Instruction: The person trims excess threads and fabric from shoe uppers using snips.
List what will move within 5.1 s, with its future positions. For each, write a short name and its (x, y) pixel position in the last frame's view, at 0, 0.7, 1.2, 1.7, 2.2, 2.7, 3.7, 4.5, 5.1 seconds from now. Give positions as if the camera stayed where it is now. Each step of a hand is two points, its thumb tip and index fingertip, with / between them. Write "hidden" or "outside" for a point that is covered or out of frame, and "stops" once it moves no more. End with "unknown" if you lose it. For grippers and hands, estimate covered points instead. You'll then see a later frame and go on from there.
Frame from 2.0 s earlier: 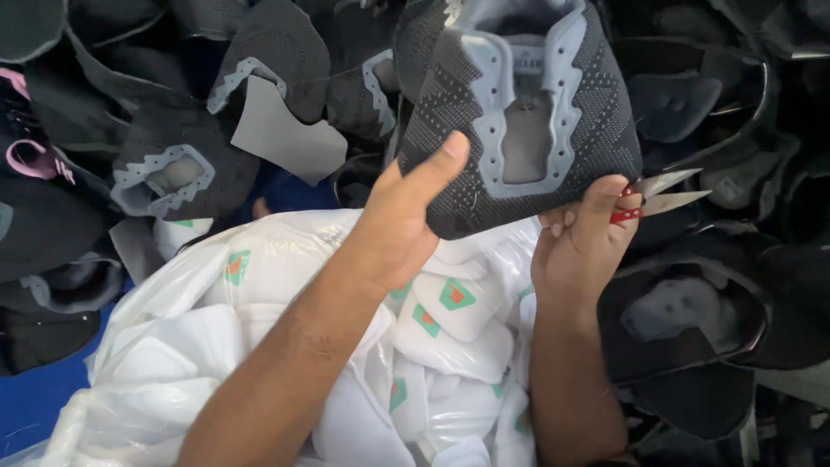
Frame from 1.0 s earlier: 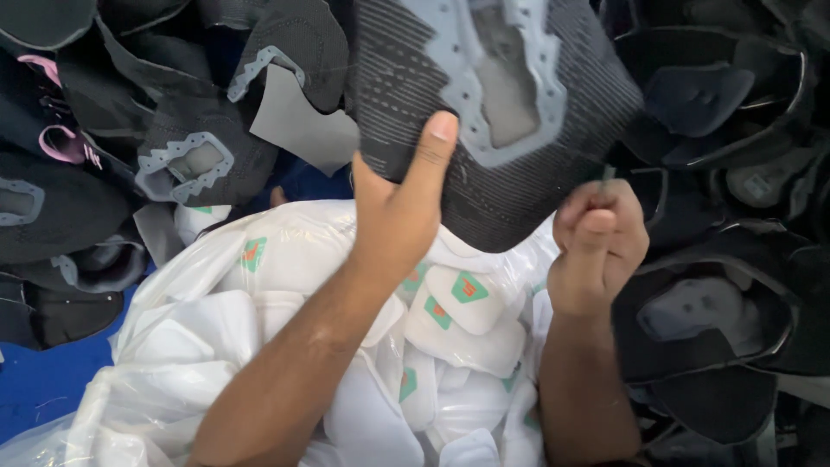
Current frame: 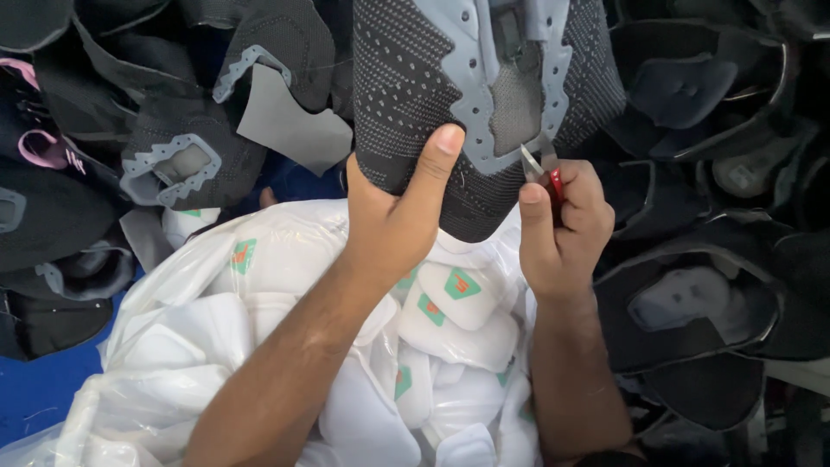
red-handled thread snips: (549, 175) (543, 172) (611, 195) (685, 220) (570, 181) (530, 171) (505, 189) (508, 190) (596, 175)
black knit shoe upper with gray trim: (486, 97) (469, 91) (486, 112) (610, 109) (442, 86) (463, 77) (487, 89) (496, 88) (559, 97)
left hand: (448, 134)/(456, 122) (437, 132)/(445, 133) (446, 132)/(454, 112) (476, 144)/(435, 89) (399, 100)/(423, 70) (425, 89)/(432, 136) (441, 110)/(461, 142) (442, 112)/(470, 115) (504, 160)/(494, 182)
right hand: (529, 181)/(537, 183) (533, 182)/(526, 188) (570, 190)/(557, 201) (612, 176)/(627, 137) (607, 198)/(552, 185) (505, 178)/(530, 166) (485, 200)/(509, 208) (489, 199)/(510, 204) (571, 161)/(575, 157)

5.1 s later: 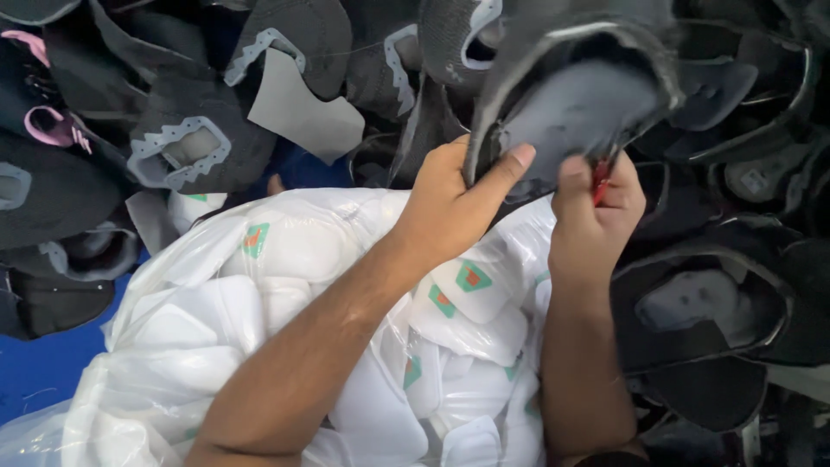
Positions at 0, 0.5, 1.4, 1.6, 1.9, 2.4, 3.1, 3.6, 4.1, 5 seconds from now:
red-handled thread snips: (603, 175) (569, 192) (568, 168) (568, 163) (540, 172) (534, 165) (601, 182) (639, 177) (651, 186) (583, 171)
black knit shoe upper with gray trim: (571, 97) (534, 105) (558, 104) (502, 106) (520, 109) (515, 110) (478, 89) (430, 86) (601, 119) (457, 64)
left hand: (514, 156)/(502, 178) (498, 116)/(493, 137) (505, 139)/(509, 143) (448, 94)/(465, 97) (450, 100)/(465, 102) (460, 101)/(483, 99) (406, 80)/(423, 68) (340, 63)/(393, 37) (490, 127)/(562, 126) (492, 125)/(467, 59)
right hand: (579, 160)/(583, 157) (536, 178)/(548, 179) (581, 174)/(573, 179) (561, 175)/(565, 191) (517, 176)/(544, 192) (542, 184)/(548, 203) (568, 172)/(572, 168) (591, 166)/(580, 199) (628, 152)/(592, 122) (604, 183)/(584, 173)

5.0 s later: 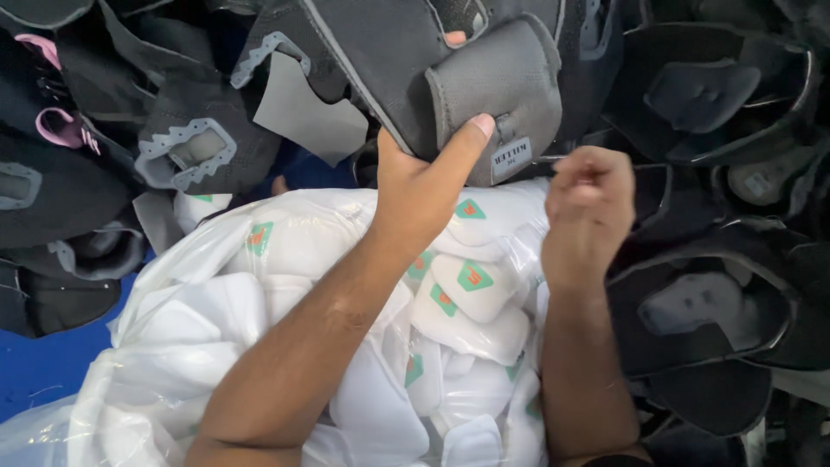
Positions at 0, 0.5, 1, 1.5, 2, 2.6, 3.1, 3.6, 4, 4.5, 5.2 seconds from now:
red-handled thread snips: (575, 170) (543, 164) (539, 172) (550, 167) (581, 206) (553, 187) (531, 172) (537, 174) (551, 169) (537, 170) (541, 182)
black knit shoe upper with gray trim: (447, 65) (451, 67) (491, 77) (498, 78) (449, 74) (371, 55) (414, 71) (435, 78) (443, 84) (400, 71) (444, 89)
left hand: (483, 125)/(457, 60) (471, 112)/(470, 72) (481, 114)/(481, 70) (488, 119)/(487, 81) (466, 107)/(456, 66) (391, 75)/(396, 59) (451, 109)/(435, 66) (469, 128)/(456, 83) (475, 131)/(460, 84) (450, 119)/(420, 72) (483, 146)/(461, 97)
right hand: (595, 181)/(576, 171) (518, 171)/(543, 168) (519, 177)/(540, 186) (546, 182)/(548, 191) (524, 182)/(550, 166) (505, 229)/(494, 218) (510, 178)/(528, 178) (512, 181)/(538, 196) (542, 188)/(542, 198) (512, 175)/(533, 183) (514, 185)/(534, 198)

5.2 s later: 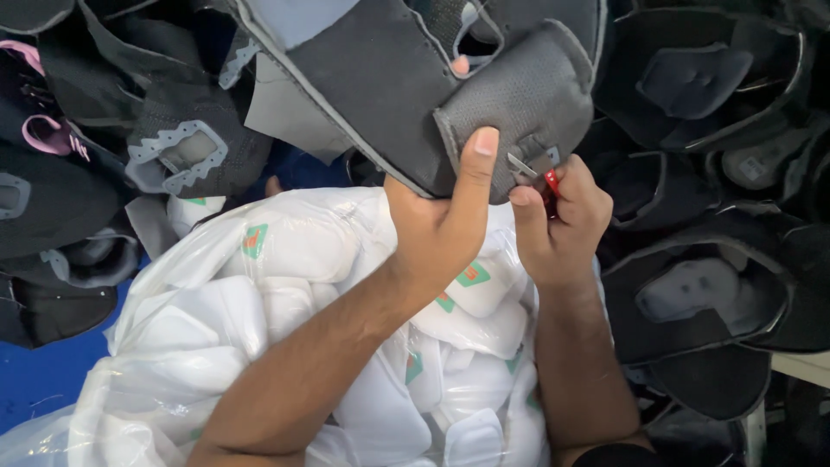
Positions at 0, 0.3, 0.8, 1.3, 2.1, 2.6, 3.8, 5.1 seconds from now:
red-handled thread snips: (543, 176) (605, 167) (659, 165) (615, 174) (630, 184) (615, 178) (639, 177) (649, 159)
black knit shoe upper with gray trim: (441, 84) (430, 80) (564, 100) (577, 96) (533, 97) (523, 68) (556, 63) (457, 81)
left hand: (483, 142)/(459, 92) (475, 129)/(449, 80) (510, 175)/(523, 117) (495, 172)/(487, 89) (378, 65)/(332, 37) (389, 42)/outside (329, 27)/(384, 60) (512, 127)/(466, 83)
right hand: (516, 181)/(537, 194) (609, 193)/(570, 195) (653, 179)/(629, 133) (560, 164)/(581, 130) (541, 175)/(563, 149) (533, 176)/(555, 148) (569, 175)/(576, 137) (655, 179)/(609, 176)

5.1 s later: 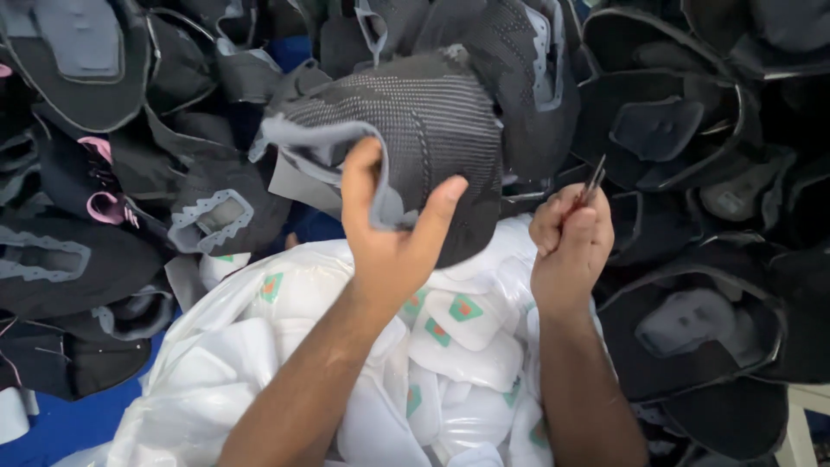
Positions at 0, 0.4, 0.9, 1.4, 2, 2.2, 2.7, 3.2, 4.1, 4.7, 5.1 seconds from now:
red-handled thread snips: (587, 195) (572, 195) (567, 218) (584, 227) (531, 205) (548, 190) (579, 195) (649, 188) (609, 166) (656, 175) (624, 186)
black knit shoe upper with gray trim: (402, 149) (361, 164) (439, 169) (466, 141) (453, 136) (447, 138) (455, 135) (524, 157) (495, 161) (533, 327) hidden
left hand: (449, 179)/(409, 151) (431, 211)/(434, 157) (476, 215)/(478, 155) (485, 211)/(476, 192) (465, 209)/(449, 197) (458, 203)/(447, 192) (469, 218)/(447, 209) (424, 175)/(417, 173) (448, 190)/(468, 168) (509, 305)/(524, 293) (338, 114)/(319, 87)
right hand: (592, 211)/(561, 212) (585, 215)/(552, 211) (540, 223)/(520, 205) (551, 213)/(537, 205) (517, 205)/(529, 218) (560, 210)/(538, 236) (600, 205)/(559, 210) (624, 193)/(583, 177) (604, 177)/(554, 142) (649, 166)/(606, 193) (630, 168)/(585, 201)

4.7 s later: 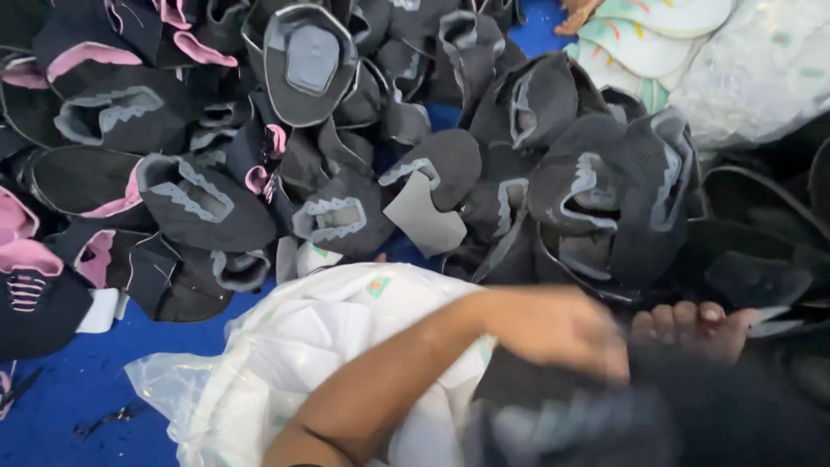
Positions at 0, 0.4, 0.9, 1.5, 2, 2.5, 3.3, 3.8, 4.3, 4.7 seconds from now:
red-handled thread snips: (759, 322) (729, 319) (723, 313) (711, 311) (683, 312) (680, 309) (696, 335) (658, 346) (625, 291) (631, 289)
black shoe upper with gray eyelets: (340, 214) (340, 214) (340, 214) (340, 214) (340, 214) (331, 207) (586, 230) (699, 213) stops
black shoe upper with gray eyelets: (499, 205) (499, 205) (499, 205) (499, 205) (499, 205) (499, 205) (499, 205) (516, 249) (514, 230) (531, 218)
left hand: (608, 376)/(616, 375) (504, 181)/(493, 159) (459, 206)/(414, 188) (487, 239)/(479, 242) (422, 167)/(404, 166) (303, 181)/(308, 193) (620, 288)/(601, 277) (555, 220)/(547, 215) (589, 251)/(582, 241) (555, 217)/(550, 224)
right hand: (751, 313)/(707, 322) (737, 306)/(689, 319) (727, 294)/(687, 312) (718, 294)/(672, 314) (721, 295)/(679, 317) (711, 290)/(674, 314) (719, 321)/(681, 328) (668, 325)/(640, 313) (608, 292)/(614, 292) (631, 290)/(625, 293)

